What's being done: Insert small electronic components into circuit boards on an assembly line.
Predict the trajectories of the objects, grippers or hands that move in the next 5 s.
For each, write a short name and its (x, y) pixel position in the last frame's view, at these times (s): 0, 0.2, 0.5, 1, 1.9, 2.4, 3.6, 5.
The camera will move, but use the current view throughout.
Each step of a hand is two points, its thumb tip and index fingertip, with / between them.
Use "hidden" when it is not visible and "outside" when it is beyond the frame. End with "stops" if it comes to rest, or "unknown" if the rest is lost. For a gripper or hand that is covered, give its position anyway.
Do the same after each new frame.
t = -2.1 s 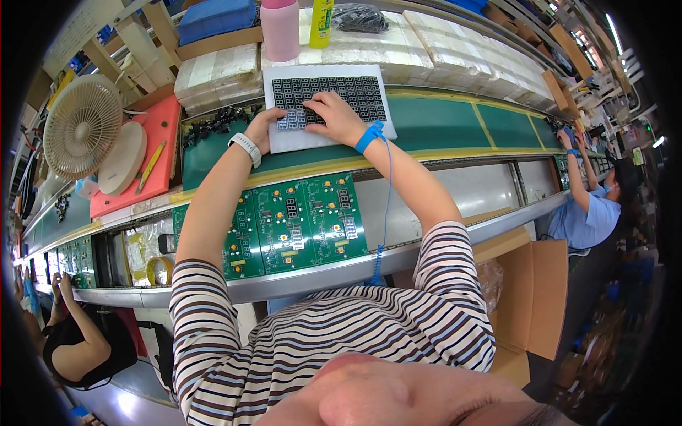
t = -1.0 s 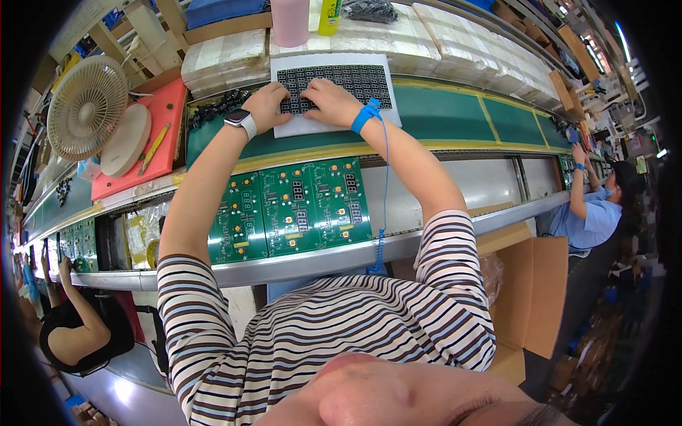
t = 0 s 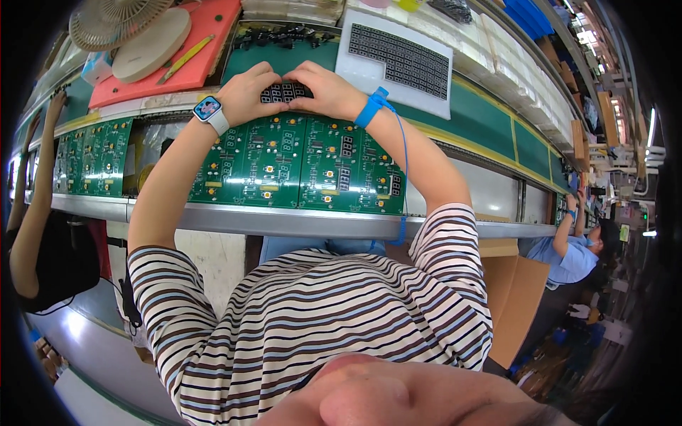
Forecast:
black seven-segment display module: (302, 93) (301, 90) (312, 93) (303, 139) (307, 140) (309, 140) (316, 142) (316, 142)
black seven-segment display modules: (277, 94) (259, 96) (249, 133) (260, 142) (262, 142) (263, 142) (269, 147) (261, 142)
left hand: (283, 105)/(280, 81) (267, 104)/(260, 82) (255, 142)/(249, 118) (261, 152)/(254, 130) (264, 151)/(258, 127) (264, 150)/(260, 128) (278, 161)/(270, 133) (279, 164)/(281, 101)
right hand: (291, 105)/(287, 80) (289, 106)/(290, 82) (303, 103)/(299, 83) (302, 153)/(298, 127) (305, 154)/(302, 129) (307, 154)/(303, 129) (313, 187)/(307, 168) (283, 155)/(273, 134)

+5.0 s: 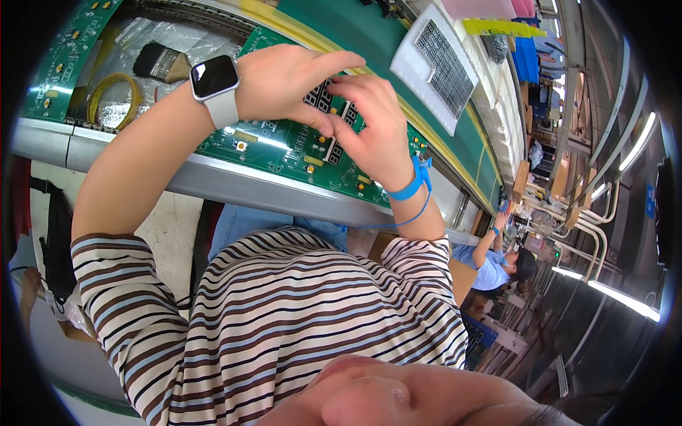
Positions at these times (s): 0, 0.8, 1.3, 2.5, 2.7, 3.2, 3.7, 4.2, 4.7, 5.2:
black seven-segment display modules: (319, 97) (300, 63) hidden (282, 130) stops
small black electronic component: hidden hidden hidden hidden hidden hidden hidden (400, 116) (380, 152) (378, 150)
small black electronic component: hidden hidden hidden hidden hidden hidden hidden hidden (348, 94) (317, 118)
left hand: (317, 130)/(358, 61) (289, 64)/(301, 38) (285, 62)/(300, 39) (291, 55)/(303, 45) (290, 58)/(303, 48) (285, 53)/(297, 47) (306, 27)/(313, 18) outside (322, 89)/(338, 83) (291, 118)/(305, 109)
right hand: (328, 121)/(335, 94) (307, 100)/(311, 75) (305, 101)/(311, 79) (299, 144)/(294, 117) (299, 143)/(295, 119) (298, 146)/(297, 123) (369, 11)/(378, 11) (377, 120)/(381, 105) (358, 150)/(365, 143) (372, 96)/(377, 84)

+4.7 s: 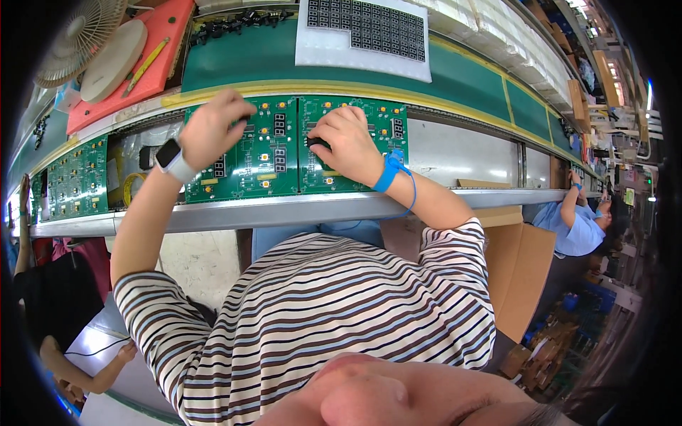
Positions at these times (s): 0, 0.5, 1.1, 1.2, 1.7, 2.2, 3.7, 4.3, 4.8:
green circuit board panel: (242, 149) (242, 149) (242, 149) (242, 149) (242, 149) (242, 149) (242, 149) (242, 149) (366, 135)
green circuit board panel: (85, 179) (85, 179) (85, 179) (85, 179) (85, 179) (85, 179) (85, 179) (85, 179) (103, 167)
small black electronic component: (245, 117) (245, 145) (247, 145) (247, 145) (247, 145) (247, 145) (247, 145) (247, 145) hidden
small black electronic component: hidden hidden hidden hidden (356, 109) (367, 138) (371, 139) (371, 139) hidden
small black electronic component: hidden hidden hidden hidden (193, 94) (184, 146) (197, 147) (199, 146) hidden
left hand: (239, 122)/(247, 110) (239, 153)/(245, 142) (213, 38)/(212, 28) (213, 39)/(214, 30) (189, 90)/(195, 82) (186, 153)/(181, 141) (191, 154)/(197, 137) (193, 156)/(197, 134) (72, 186)/(62, 197)
right hand: (314, 148)/(312, 139) (295, 96)/(296, 84) (273, 22)/(270, 20) (275, 28)/(271, 23) (353, 117)/(348, 103) (366, 143)/(364, 132) (200, 231)/(176, 206) (200, 233)/(176, 207) (311, 214)/(303, 185)

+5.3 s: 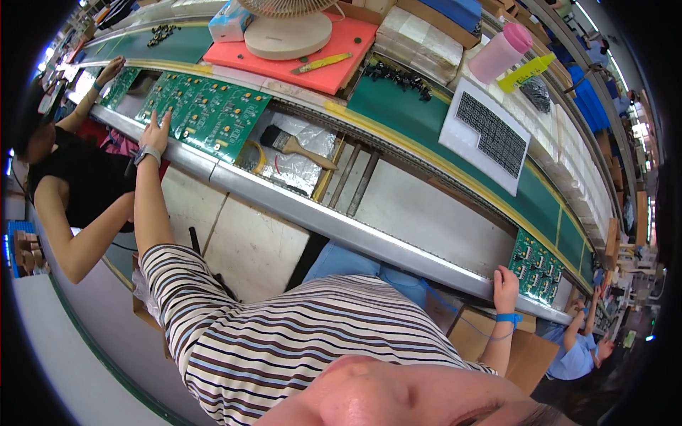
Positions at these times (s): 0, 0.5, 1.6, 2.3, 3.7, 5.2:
white foam tray of display modules: (486, 133) (486, 133) (485, 136) (487, 134) (470, 124) (467, 137)
green circuit board panel: (226, 120) (290, 140) (425, 207) stops
green circuit board panel: (175, 103) (218, 113) (360, 167) stops
left hand: (168, 113)/(152, 110) (216, 140)/(199, 116) (454, 108)/(432, 96) unknown
right hand: (496, 273)/(499, 269) (506, 264)/(509, 261) (497, 158)/(519, 151) (480, 151)/(490, 132) (469, 155)/(482, 136) (455, 151)/(463, 133)

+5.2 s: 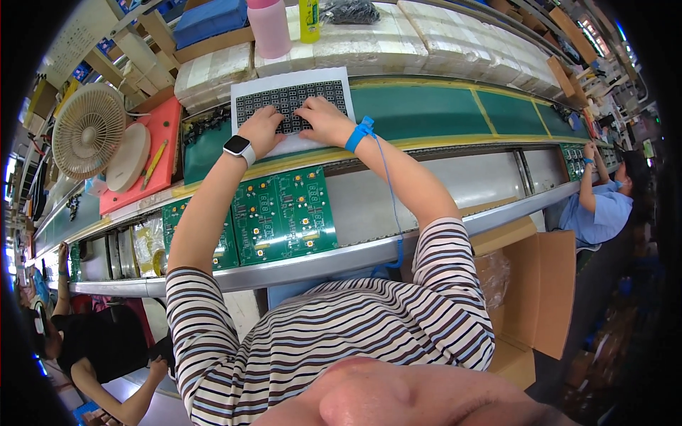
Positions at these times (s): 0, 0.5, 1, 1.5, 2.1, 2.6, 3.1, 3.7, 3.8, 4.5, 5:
black seven-segment display module: (303, 124) (303, 124) (300, 126) (306, 123) (304, 141) (320, 190) (317, 192) (312, 193) (310, 195) (289, 203) (289, 203)
black seven-segment display modules: (286, 126) (286, 126) (285, 130) (288, 126) (284, 148) (283, 209) stops
left hand: (282, 137)/(281, 118) (280, 136)/(280, 117) (289, 140)/(287, 118) (293, 137)/(287, 117) (288, 156)/(284, 135) (286, 217)/(280, 196) (287, 220)/(280, 201) (286, 218)/(280, 200) (286, 219)/(280, 200) (288, 217)/(277, 203) (287, 219)/(281, 199)
right hand: (300, 137)/(296, 115) (303, 135)/(298, 117) (305, 137)/(300, 114) (311, 134)/(304, 116) (307, 153)/(298, 131) (331, 200)/(320, 177) (334, 199)/(325, 177) (337, 198)/(330, 183) (338, 198)/(331, 185) (338, 230)/(328, 209) (340, 229)/(336, 215)

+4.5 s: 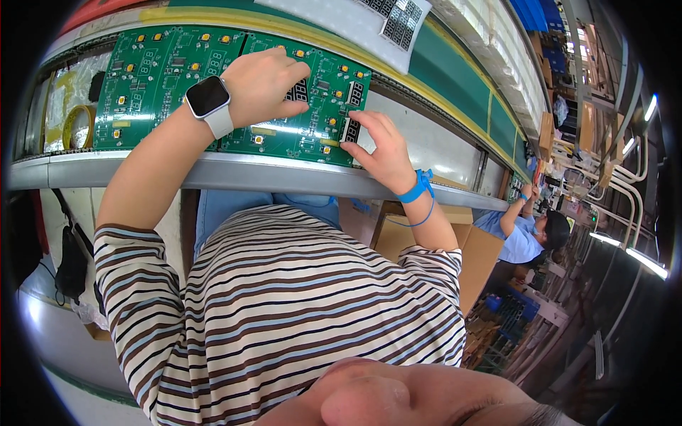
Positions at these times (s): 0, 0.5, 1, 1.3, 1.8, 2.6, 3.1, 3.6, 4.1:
black seven-segment display modules: (297, 92) (295, 92) (298, 94) (295, 94) (304, 99) (274, 53) (278, 80) (281, 92) (276, 121)
black seven-segment display module: hidden hidden hidden hidden hidden hidden hidden (288, 91) (307, 116)
left hand: (298, 104)/(292, 80) (291, 106)/(296, 79) (299, 106)/(290, 84) (297, 106)/(290, 83) (300, 118)/(334, 64) (267, 64)/(278, 25) (267, 90)/(286, 56) (276, 103)/(307, 47) (266, 138)/(274, 100)
right hand: (346, 144)/(351, 117) (345, 144)/(353, 128) (345, 144)/(352, 131) (347, 143)/(354, 129) (317, 115)/(317, 86) (311, 93)/(310, 63) (310, 92)/(310, 67) (298, 103)/(286, 73) (308, 133)/(306, 101)

